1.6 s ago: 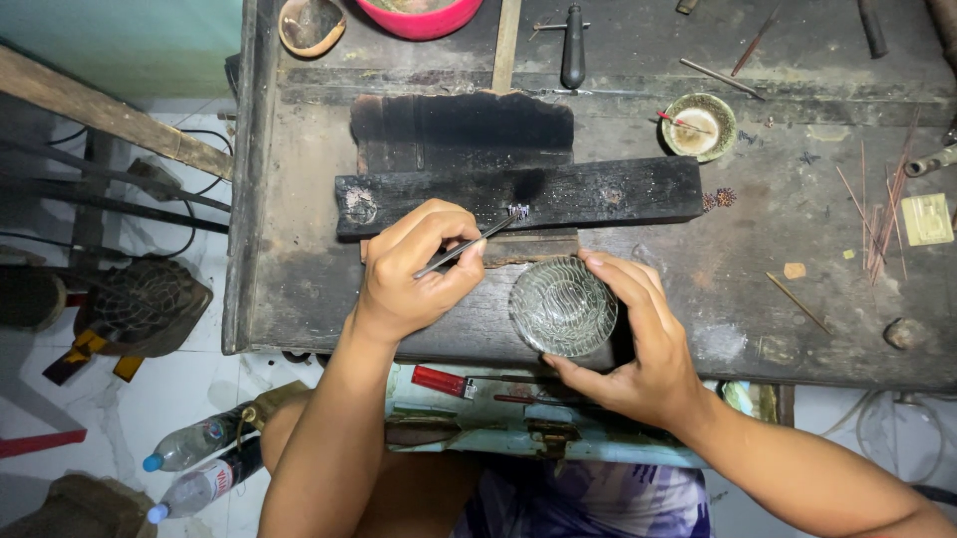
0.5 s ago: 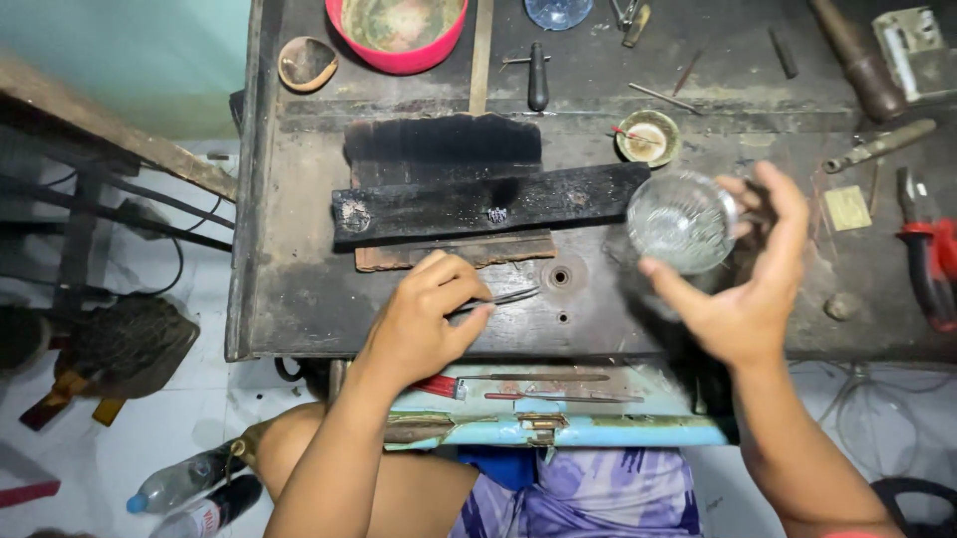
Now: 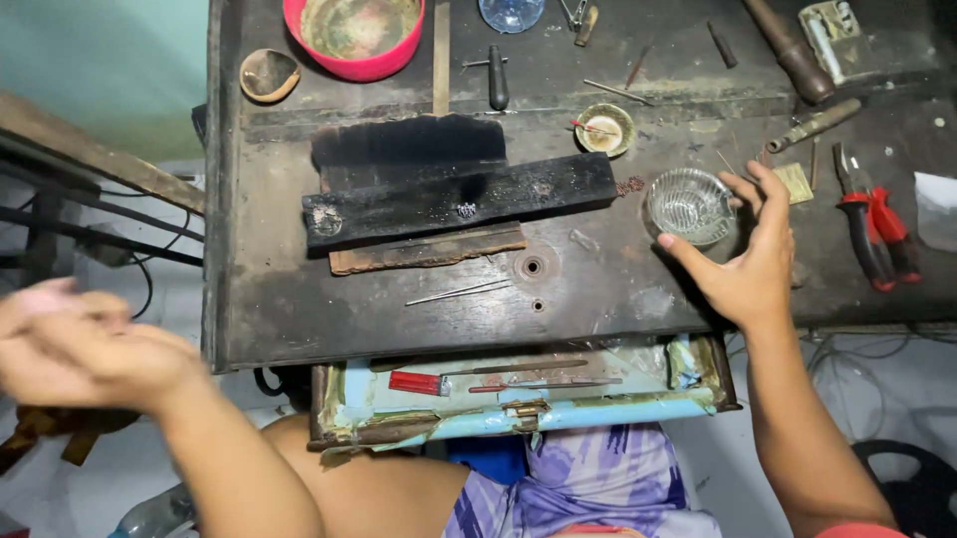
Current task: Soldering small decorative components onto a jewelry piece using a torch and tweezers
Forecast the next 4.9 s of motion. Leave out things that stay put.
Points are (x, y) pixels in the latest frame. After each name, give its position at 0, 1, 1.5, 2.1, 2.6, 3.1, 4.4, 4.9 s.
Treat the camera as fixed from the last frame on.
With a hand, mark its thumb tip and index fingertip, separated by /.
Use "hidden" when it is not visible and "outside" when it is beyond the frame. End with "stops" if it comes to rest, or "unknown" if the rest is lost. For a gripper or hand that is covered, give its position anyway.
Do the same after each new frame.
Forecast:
metal tweezers: (458, 293) (458, 293) (458, 293) (458, 293) (458, 293) (458, 293) hidden (567, 326)
gas soldering torch with hose: hidden (18, 427) (284, 411) (457, 331) (550, 365) (527, 382) (418, 358) (429, 336)
red lighter: (419, 384) (419, 384) (419, 384) hidden hidden (492, 327) hidden hidden
left hand: (64, 315)/(92, 298) (111, 444)/(135, 440) (376, 466)/(380, 456) (436, 405)/(442, 387) (448, 403)/(433, 396) (478, 294)/(508, 337) (426, 422)/(407, 398) (425, 398)/(419, 382)
right hand: (666, 240)/(751, 166) (505, 451)/(508, 449) (446, 504)/(439, 457) (490, 416)/(463, 405) (539, 451)/(536, 400) (526, 489)/(545, 416) (451, 323)/(423, 301) (597, 334)/(574, 332)

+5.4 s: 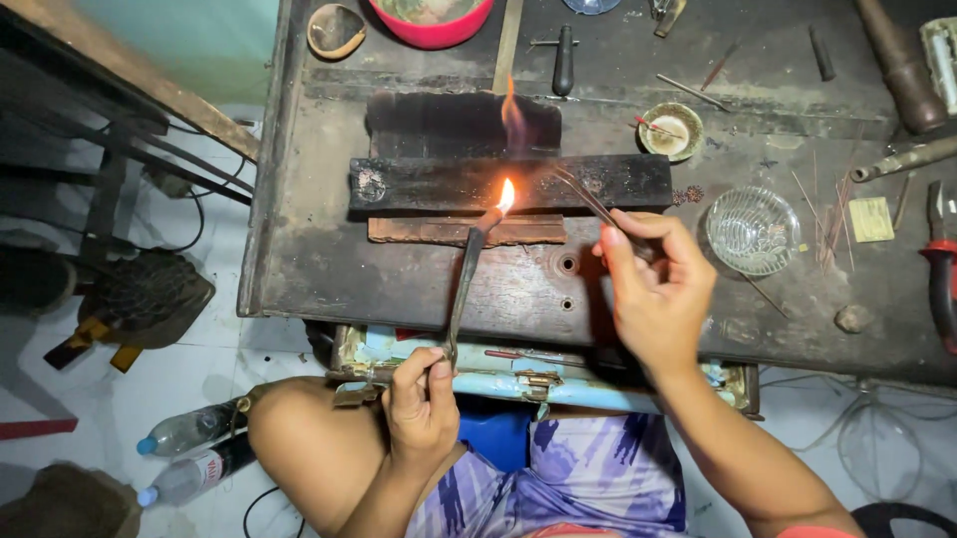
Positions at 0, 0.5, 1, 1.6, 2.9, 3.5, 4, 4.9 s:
metal tweezers: (595, 206) (564, 226) (548, 227) stops
right hand: (610, 234)/(614, 224) (574, 247)/(583, 250) (564, 247)/(572, 248) (566, 245)/(572, 245) (566, 239)/(571, 238) stops

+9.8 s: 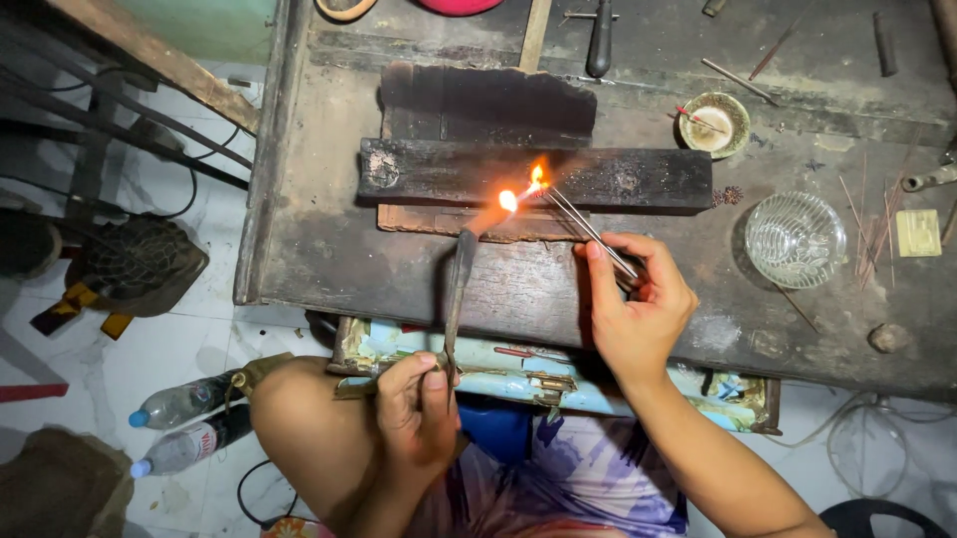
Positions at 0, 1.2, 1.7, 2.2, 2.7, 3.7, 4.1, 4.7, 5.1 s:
gas soldering torch with hose: (453, 308) (463, 303) (456, 312) (448, 315) (451, 318) (462, 306) (467, 301) (470, 295) (458, 291)
left hand: (435, 381)/(429, 362) (442, 372)/(438, 352) (440, 380)/(434, 361) (432, 393)/(421, 375) (432, 395)/(427, 375) (443, 376)/(439, 356) (447, 370)/(444, 350) (449, 364)/(448, 344) (438, 360)/(435, 343)

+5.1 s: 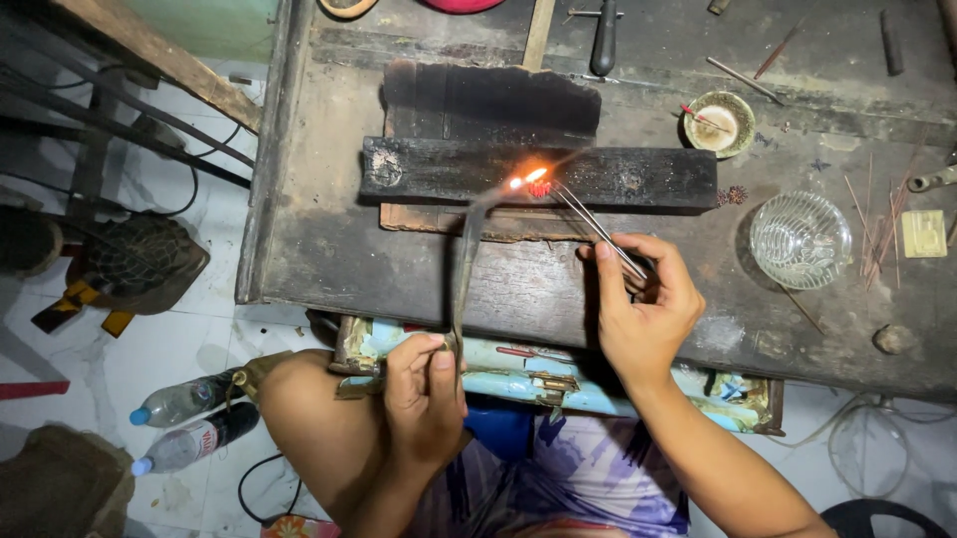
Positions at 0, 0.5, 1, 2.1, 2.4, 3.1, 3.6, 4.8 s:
metal tweezers: (601, 232) (603, 231) (614, 242) (580, 293) (576, 246) (485, 162) stops
gas soldering torch with hose: (461, 290) (472, 289) (67, 234) hidden hidden hidden hidden hidden
left hand: (441, 360)/(437, 343) (448, 355)/(449, 338) (57, 218)/outside (594, 330)/(599, 310) (591, 286)/(605, 296) (464, 156)/(474, 160) (473, 164)/(486, 166) (455, 160)/(471, 166)
right hand: (606, 243)/(614, 240) (611, 245)/(618, 244) (618, 257)/(631, 271) (602, 302)/(614, 326) (593, 296)/(603, 306) (490, 447)/(494, 437) stops

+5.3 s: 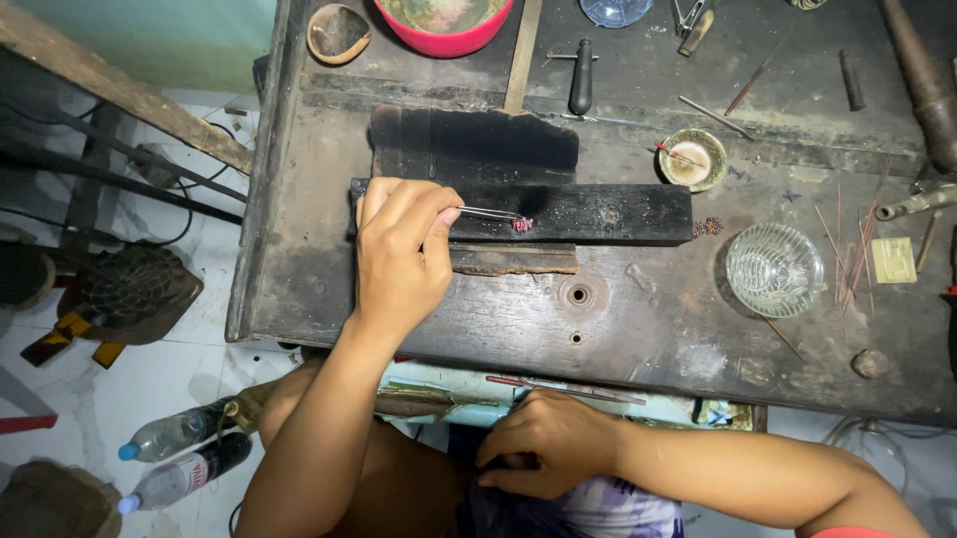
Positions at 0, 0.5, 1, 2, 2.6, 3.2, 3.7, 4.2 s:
metal tweezers: (471, 211) (470, 210) (471, 211) (471, 210) (472, 211) (473, 210) (464, 200) (426, 248)
left hand: (443, 211)/(459, 214) (441, 211)/(455, 211) (443, 211)/(456, 213) (443, 210)/(457, 213) (444, 211)/(456, 215) (445, 211)/(457, 212) (433, 204)/(446, 203) (410, 260)/(411, 256)
right hand: (482, 482)/(481, 471) (481, 483)/(481, 471) (481, 482)/(481, 470) (481, 481)/(480, 469) (480, 480)/(480, 468) (481, 480)/(482, 468) (482, 480)/(480, 467) (698, 330)/(741, 300)

